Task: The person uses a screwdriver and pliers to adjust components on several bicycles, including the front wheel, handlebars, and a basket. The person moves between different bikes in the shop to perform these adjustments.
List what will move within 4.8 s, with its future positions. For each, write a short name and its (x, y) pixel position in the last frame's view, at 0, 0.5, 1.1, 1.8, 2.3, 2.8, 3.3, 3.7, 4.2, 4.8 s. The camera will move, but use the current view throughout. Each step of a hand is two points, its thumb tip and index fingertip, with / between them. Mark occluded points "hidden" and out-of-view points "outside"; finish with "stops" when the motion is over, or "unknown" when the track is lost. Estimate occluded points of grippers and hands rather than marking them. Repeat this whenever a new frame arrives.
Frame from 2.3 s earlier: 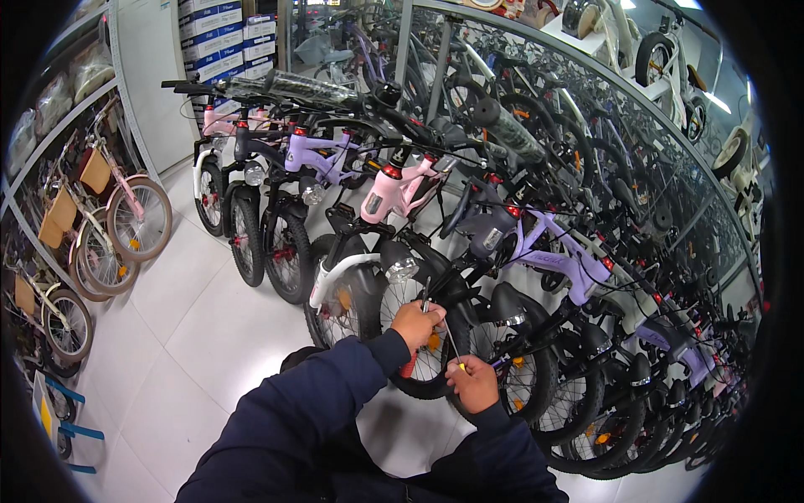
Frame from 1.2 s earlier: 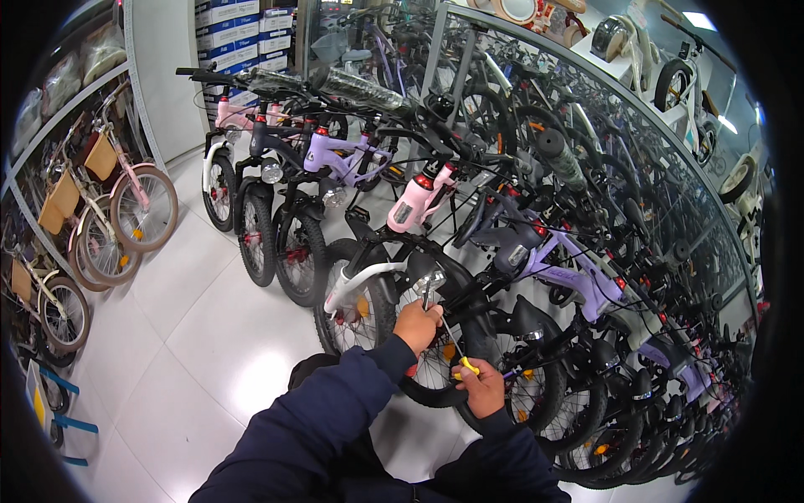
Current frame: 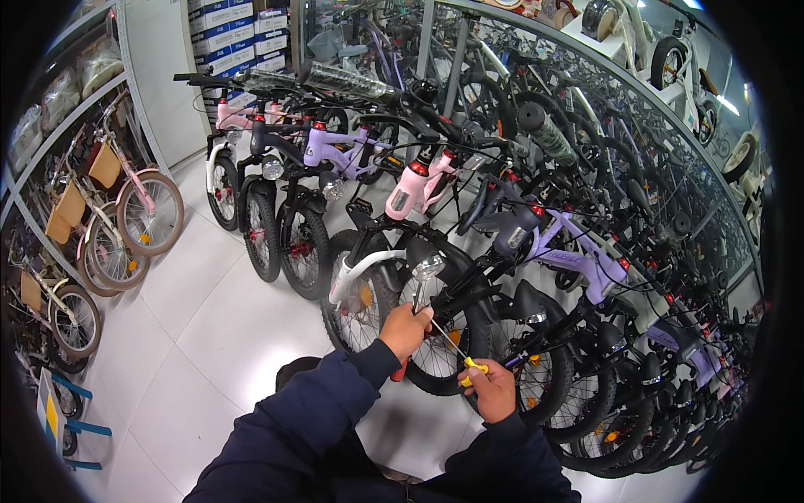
red-handled screwdriver: (402, 357) (353, 410) (312, 439) (169, 410) (144, 428) (117, 421) (108, 417) (84, 394) (87, 372) (71, 350)
yellow T-handle hex key: (469, 361) (413, 416) (315, 419) (163, 389) (133, 410) (109, 404) (97, 403) (77, 378) (81, 358) (66, 335)
left hand: (430, 311)/(425, 323) (365, 363)/(367, 380) (295, 391)/(309, 404) (148, 371)/(159, 377) (116, 393)/(124, 396) (93, 391)/(105, 397) (85, 395)/(91, 397) (66, 371)/(73, 374) (73, 351)/(78, 355) (57, 328)/(63, 331)
right hand: (473, 368)/(466, 362) (420, 420)/(414, 416) (337, 422)/(331, 416) (220, 414)/(227, 415) (237, 478)/(249, 474) (200, 445)/(211, 442) (181, 432)/(192, 429) (170, 415)/(181, 414) (157, 399)/(166, 398) (139, 392)/(148, 390)

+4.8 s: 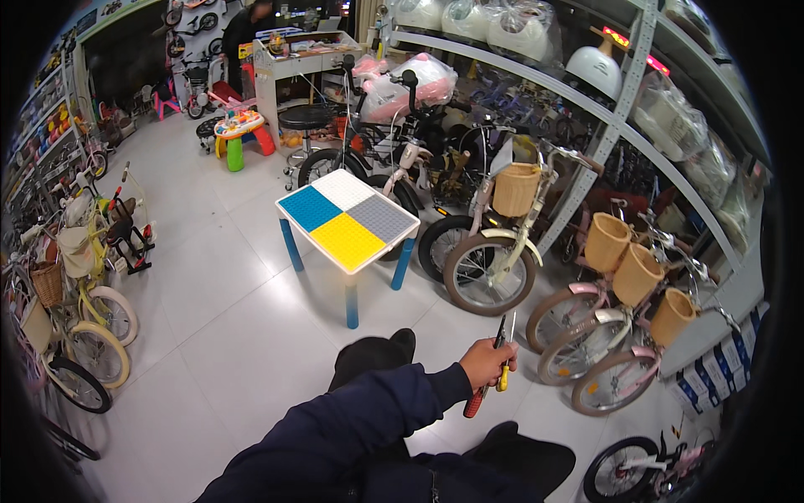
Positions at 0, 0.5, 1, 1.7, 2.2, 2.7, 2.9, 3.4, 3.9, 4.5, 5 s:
red-handled screwdriver: (482, 382) (497, 341) (491, 319) (497, 280) (498, 272) (504, 265) (500, 265) (495, 267) (504, 273) (498, 262) (498, 260)
yellow T-handle hex key: (505, 371) (515, 328) (505, 311) (517, 277) (513, 268) (517, 260) (510, 262) (504, 263) (514, 268) (506, 255) (505, 252)
silver socket wrench: hidden hidden hidden hidden (505, 248) (505, 246) (504, 259) (516, 259) (544, 258) (528, 251) (528, 247)
left hand: (513, 345)/(509, 359) (520, 315)/(518, 321) (506, 284)/(507, 294) (514, 257)/(513, 262) (513, 247)/(513, 252) (513, 241)/(515, 244) (506, 247)/(509, 249) (505, 239)/(505, 248) (516, 244)/(515, 255) (506, 235)/(506, 242) (504, 232)/(504, 239)
right hand: (420, 421)/(423, 431) (425, 396)/(429, 406) (499, 326)/(492, 331) (515, 279)/(509, 284) (516, 269)/(509, 275) (517, 262)/(519, 260) (511, 267)/(516, 262) (525, 262)/(523, 265) (545, 256)/(538, 259) (531, 254)/(530, 256) (532, 252)/(530, 253)

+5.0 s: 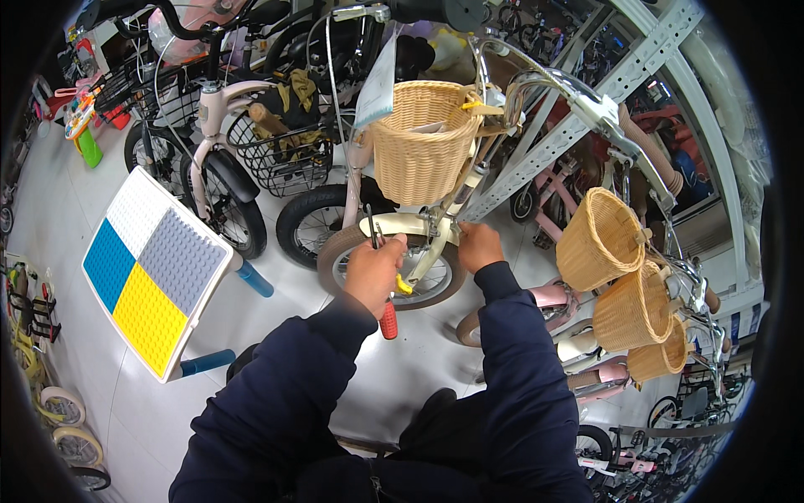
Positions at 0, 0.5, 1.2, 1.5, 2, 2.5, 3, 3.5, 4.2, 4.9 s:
red-handled screwdriver: (387, 299) (372, 307) (327, 402) (288, 406) (283, 400) (290, 395) (294, 384) (262, 401) (263, 487) outside
yellow T-handle hex key: (401, 280) (393, 281) (380, 302) (368, 293) (376, 295) (371, 291) (371, 291) (377, 299) (366, 357) hidden
silver socket wrench: (457, 225) (456, 225) (444, 250) (437, 248) (438, 244) (442, 242) (435, 246) (441, 274) (351, 383) (340, 422)
left hand: (400, 237)/(400, 249) (393, 235)/(392, 247) (381, 248)/(381, 259) (366, 238)/(366, 260) (376, 238)/(375, 254) (369, 238)/(372, 256) (369, 239)/(372, 260) (384, 234)/(386, 246) (382, 291)/(386, 303) (344, 338)/(360, 349)
right hand: (464, 235)/(461, 235) (462, 235)/(462, 235) (450, 251)/(449, 239) (443, 250)/(443, 236) (449, 250)/(450, 231) (452, 241)/(452, 234) (446, 253)/(449, 230) (456, 262)/(459, 248) (390, 335)/(386, 323) (362, 379)/(362, 385)

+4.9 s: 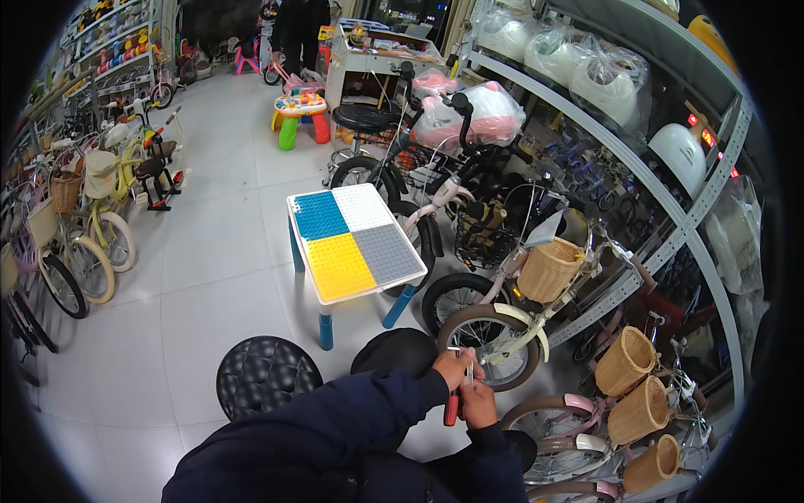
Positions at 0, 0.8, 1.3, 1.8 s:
red-handled screwdriver: (452, 397) (401, 308) (372, 255) (372, 255)
silver socket wrench: (469, 370) (386, 294) (344, 254) (344, 254)
left hand: (471, 346)/(474, 359) (345, 246)/(337, 245) (349, 317)/(345, 310) (349, 388)/(350, 381)
right hand: (467, 377)/(458, 387) (496, 418)/(489, 419) (490, 415)/(483, 418) (488, 414)/(483, 417)

